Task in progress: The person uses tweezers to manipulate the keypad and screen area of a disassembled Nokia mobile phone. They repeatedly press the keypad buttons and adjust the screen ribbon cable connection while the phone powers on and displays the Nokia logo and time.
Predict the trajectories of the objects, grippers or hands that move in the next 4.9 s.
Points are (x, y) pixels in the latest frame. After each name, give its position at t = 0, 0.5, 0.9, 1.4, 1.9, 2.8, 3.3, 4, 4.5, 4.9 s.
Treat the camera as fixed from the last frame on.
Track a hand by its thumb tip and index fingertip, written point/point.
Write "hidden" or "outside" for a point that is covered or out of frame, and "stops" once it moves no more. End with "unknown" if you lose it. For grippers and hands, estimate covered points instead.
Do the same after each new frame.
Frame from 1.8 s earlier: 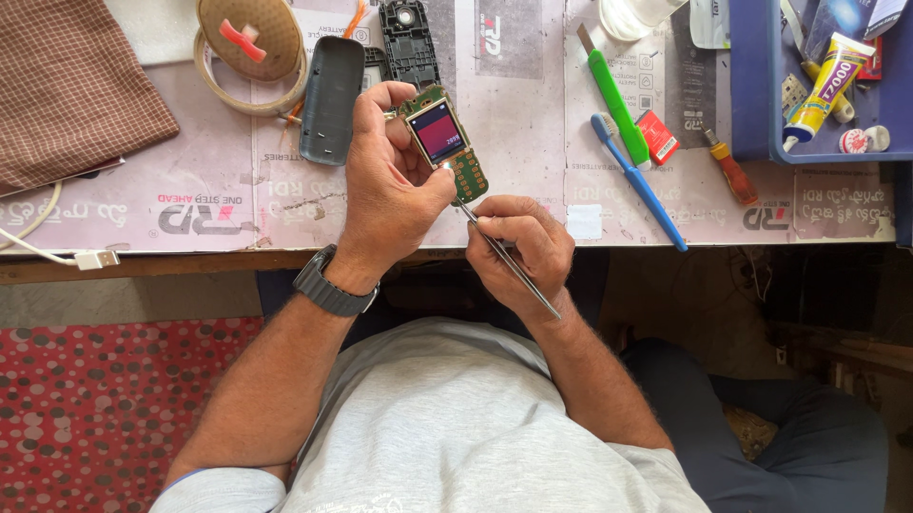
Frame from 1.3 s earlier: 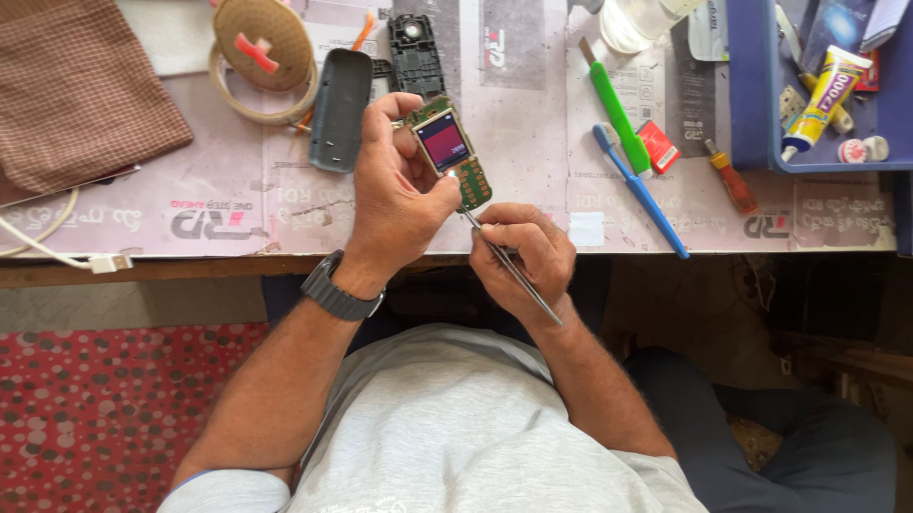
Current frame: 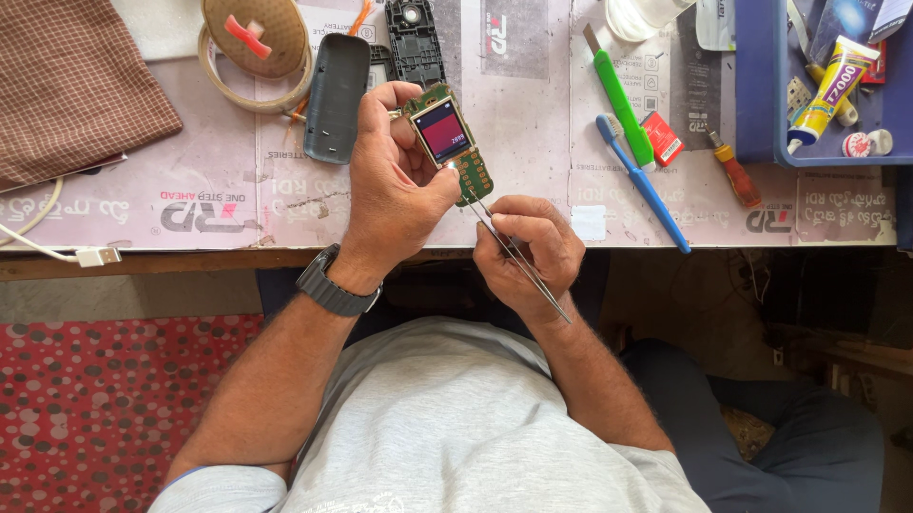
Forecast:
metal tweezers: (521, 261) (518, 261) (514, 262) (512, 261) (517, 268) (508, 272) (514, 270) (505, 266) stops
right hand: (482, 218)/(502, 219) (479, 218)/(498, 219) (475, 218)/(495, 219) (474, 216)/(494, 219) (478, 228)/(499, 228) (465, 252)/(491, 235) (497, 247)/(499, 227) (477, 242)/(498, 237) stops

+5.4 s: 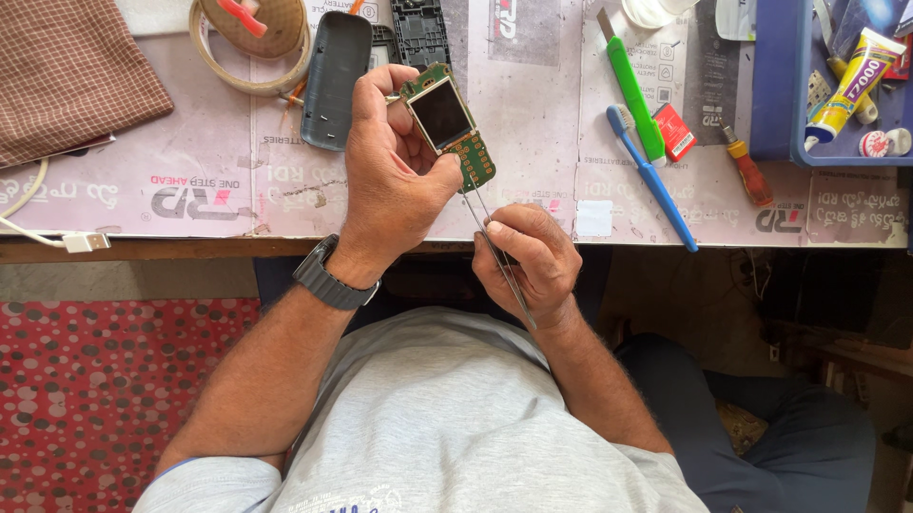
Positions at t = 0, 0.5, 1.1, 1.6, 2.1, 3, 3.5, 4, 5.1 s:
metal tweezers: (501, 258) (500, 255) (515, 234) (521, 229) (528, 224) (515, 253) (506, 256) stops
right hand: (474, 231)/(492, 228) (474, 230)/(491, 226) (492, 212)/(512, 207) (495, 198)/(510, 198) (500, 198)/(515, 195) (491, 225)/(508, 223) (482, 225)/(499, 226) stops

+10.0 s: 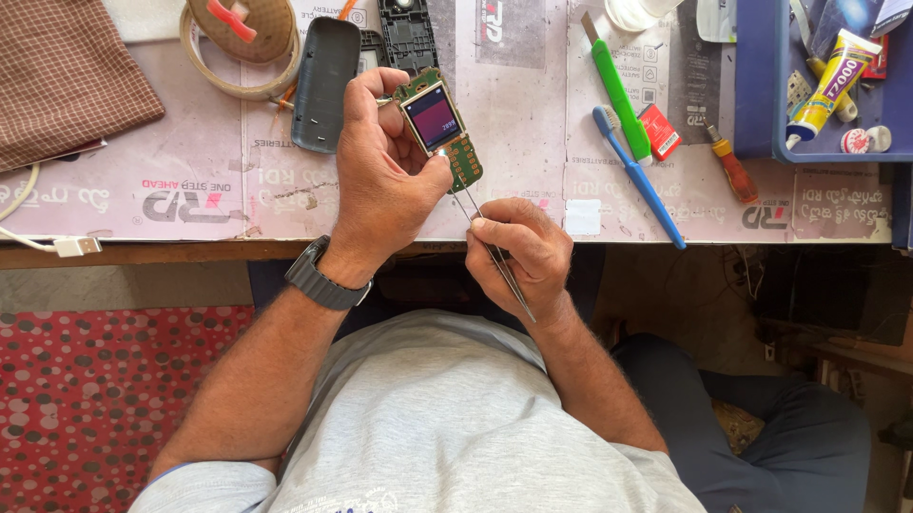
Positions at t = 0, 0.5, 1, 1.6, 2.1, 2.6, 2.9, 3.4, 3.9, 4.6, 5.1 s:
metal tweezers: (495, 254) (496, 254) (494, 253) (494, 255) (503, 260) (498, 260) (498, 258) (499, 257) (512, 253) (512, 238) (513, 233)
right hand: (468, 229)/(475, 224) (470, 229)/(476, 224) (467, 228)/(476, 224) (467, 231)/(474, 226) (477, 233)/(483, 226) (475, 232)/(477, 225) (472, 231)/(473, 223) (473, 230)/(474, 223) (486, 221)/(493, 213) (484, 206)/(492, 199) (486, 204)/(491, 196)

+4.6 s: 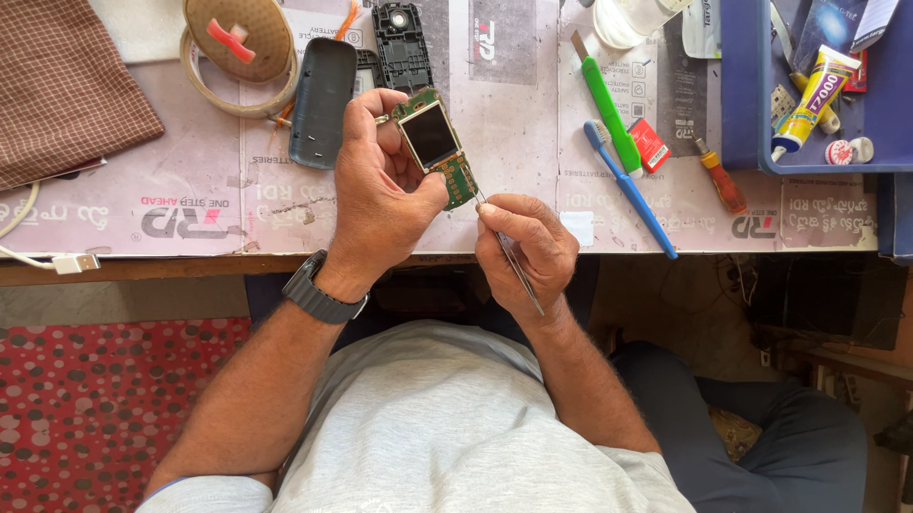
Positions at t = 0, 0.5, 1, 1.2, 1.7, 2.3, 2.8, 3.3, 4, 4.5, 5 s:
metal tweezers: (505, 247) (506, 242) (518, 229) (518, 230) (503, 262) (503, 263) (504, 261) (504, 254) (517, 235) stops
right hand: (478, 216)/(485, 209) (478, 214)/(484, 206) (490, 211)/(495, 203) (487, 211)/(493, 204) (475, 231)/(483, 224) (475, 236)/(475, 233) (474, 234)/(472, 230) (477, 235)/(468, 226) (490, 223)/(476, 217) stops

